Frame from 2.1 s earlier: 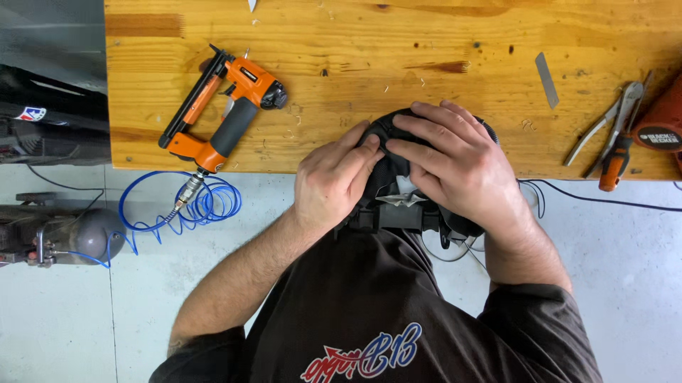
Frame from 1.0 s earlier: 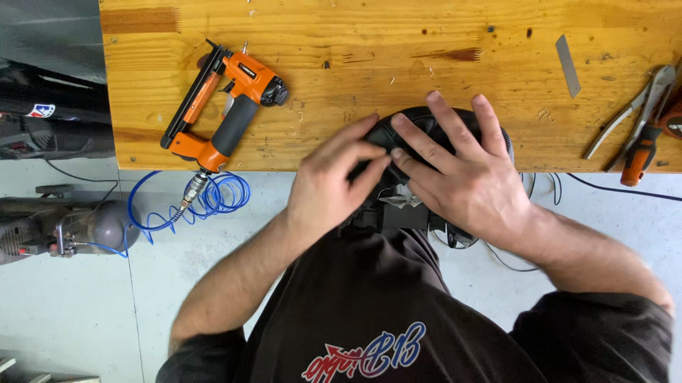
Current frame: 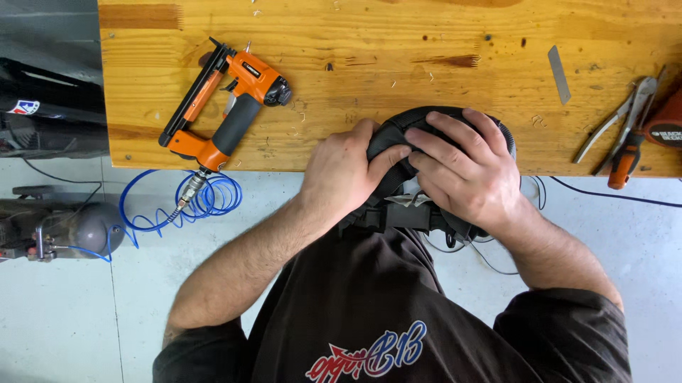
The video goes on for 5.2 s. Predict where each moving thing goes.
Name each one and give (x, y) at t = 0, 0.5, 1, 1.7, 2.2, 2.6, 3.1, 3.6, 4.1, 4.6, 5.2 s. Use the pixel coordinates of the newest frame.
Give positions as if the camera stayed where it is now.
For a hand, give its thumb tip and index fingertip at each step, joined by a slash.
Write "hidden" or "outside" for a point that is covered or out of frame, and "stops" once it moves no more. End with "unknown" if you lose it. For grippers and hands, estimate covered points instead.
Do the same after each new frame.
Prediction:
black upholstered motorcycle seat: (422, 174) (424, 175) (428, 168) (429, 163) (428, 146) (423, 148) (422, 155) (426, 189) (418, 188) (431, 193) (430, 190)
left hand: (407, 149)/(368, 146) (389, 157)/(389, 144) (395, 151)/(372, 143) (407, 150)/(387, 133) (400, 150)/(388, 132) (390, 153)/(387, 131) (402, 151)/(374, 142) (403, 163)/(383, 159) (386, 141)/(379, 168) (394, 157)/(383, 159) (391, 149)/(377, 155)
right hand: (420, 162)/(413, 156) (420, 168)/(410, 167) (416, 162)/(415, 166) (409, 170)/(410, 172) (404, 175)/(411, 155) (410, 178)/(397, 157) (410, 143)/(417, 117) (408, 154)/(417, 134) (400, 160)/(430, 124) (397, 162)/(431, 128) (396, 160)/(422, 123)

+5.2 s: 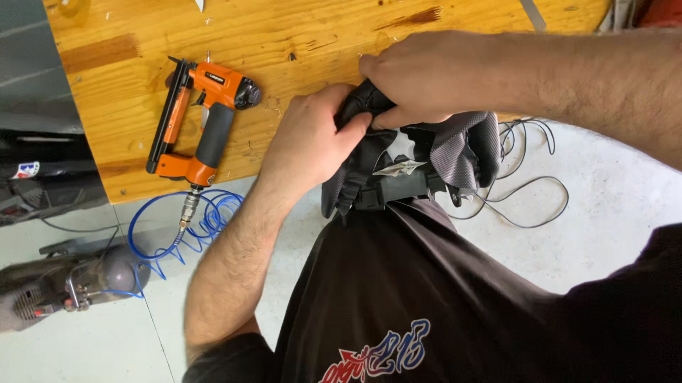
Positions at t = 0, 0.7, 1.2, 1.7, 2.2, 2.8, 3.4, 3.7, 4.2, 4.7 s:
left hand: (363, 115)/(351, 126) (368, 111)/(354, 128) (378, 109)/(345, 107) (362, 109)/(366, 121) (356, 137)/(362, 93) (377, 122)/(340, 120) (386, 152)/(379, 143) (385, 153)/(370, 153) (375, 155)/(375, 137) (361, 147)/(377, 145)
right hand: (373, 127)/(391, 83) (381, 124)/(393, 90) (384, 120)/(390, 93) (382, 124)/(391, 94) (384, 125)/(390, 89) (388, 126)/(393, 88) (390, 127)/(394, 88) stops

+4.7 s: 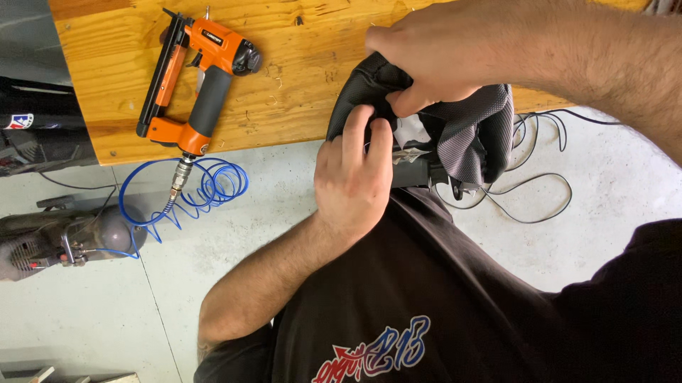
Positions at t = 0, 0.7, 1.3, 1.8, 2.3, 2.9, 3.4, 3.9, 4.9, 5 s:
black upholstered motorcycle seat: (422, 123) (416, 124) (413, 120) (415, 122) (413, 119) (415, 118) (407, 117) (417, 121) stops
left hand: (361, 128)/(379, 126) (368, 139)/(382, 130) (376, 128)/(384, 124) (377, 122)/(380, 103) (377, 120)/(362, 101) (384, 117)/(382, 98) (384, 132)/(387, 115) (335, 118)/(311, 86) (371, 100)/(333, 95) (374, 98)/(332, 90)
right hand: (392, 113)/(402, 63) (395, 109)/(405, 63) (399, 106)/(400, 63) (390, 121)/(408, 70) (395, 107)/(385, 64) (382, 104)/(390, 70) (375, 104)/(394, 67) (385, 103)/(394, 66) (389, 105)/(401, 74) (386, 105)/(401, 73)

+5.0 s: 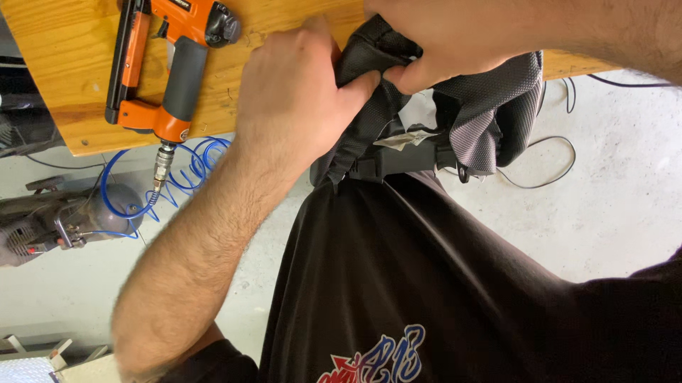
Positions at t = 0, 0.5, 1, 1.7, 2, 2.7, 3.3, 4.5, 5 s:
orange pneumatic staple gun: (180, 63) (180, 63) (180, 63) (180, 63) (180, 63) (176, 56) (111, 124) (300, 210) (318, 204)
black upholstered motorcycle seat: (428, 101) (431, 99) (431, 103) (433, 108) (429, 105) (428, 112) (430, 117) (442, 122) (440, 125)
left hand: (376, 77)/(327, 68) (375, 78)/(330, 65) (348, 103)/(349, 94) (363, 81)/(324, 77) (361, 102)/(346, 87) (211, 59)/(158, 54) (134, 154)/(103, 144) (274, 220)/(329, 160) (289, 199)/(337, 153)
right hand: (390, 83)/(408, 43) (380, 96)/(386, 35) (381, 86)/(384, 36) (369, 81)/(387, 37) (372, 80)/(388, 33) (372, 88)/(391, 28) (378, 93)/(392, 33) (383, 93)/(396, 30) (383, 96)/(394, 29)

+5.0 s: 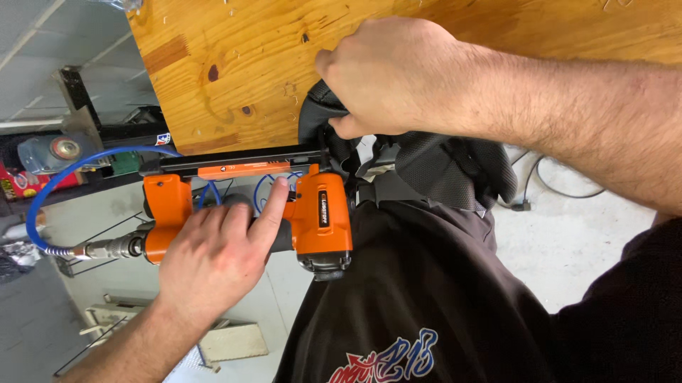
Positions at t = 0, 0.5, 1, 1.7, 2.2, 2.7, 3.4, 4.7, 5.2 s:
orange pneumatic staple gun: (261, 221) (250, 210) (248, 205) (244, 196) (239, 192) (242, 191) (241, 189) (244, 189) (234, 173)
left hand: (243, 216)/(281, 181) (222, 214)/(274, 172) (204, 208)/(272, 169) (198, 198)/(275, 156) (224, 226)/(272, 155) (209, 211)/(274, 148) (216, 197)/(254, 161) (223, 192)/(244, 179) (209, 176)/(255, 141)
right hand: (338, 130)/(352, 71) (337, 131)/(357, 75) (337, 132)/(349, 76) (339, 127)/(357, 78) (333, 126)/(350, 75) (338, 121)/(354, 76) (355, 128)/(332, 65) (355, 129)/(344, 77) (355, 133)/(345, 79)

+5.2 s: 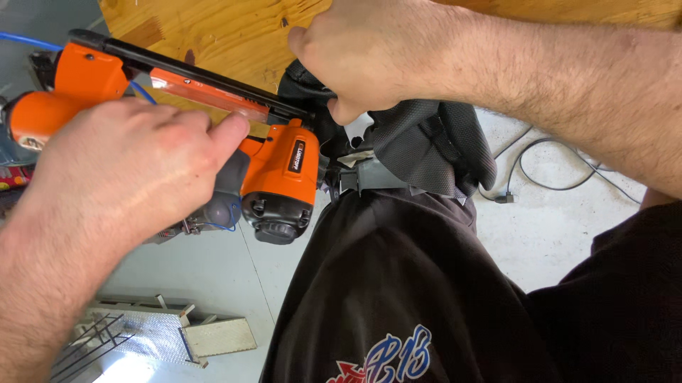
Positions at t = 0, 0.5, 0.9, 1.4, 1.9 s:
orange pneumatic staple gun: (209, 152) (210, 151) (209, 153) (209, 165) (177, 166)
black upholstered motorcycle seat: (390, 130) (390, 132) (390, 131) (387, 126) (376, 130)
left hand: (182, 155)/(232, 119) (176, 156)/(231, 121) (182, 156)/(221, 127) (181, 181)/(252, 115) (184, 189)/(169, 128)

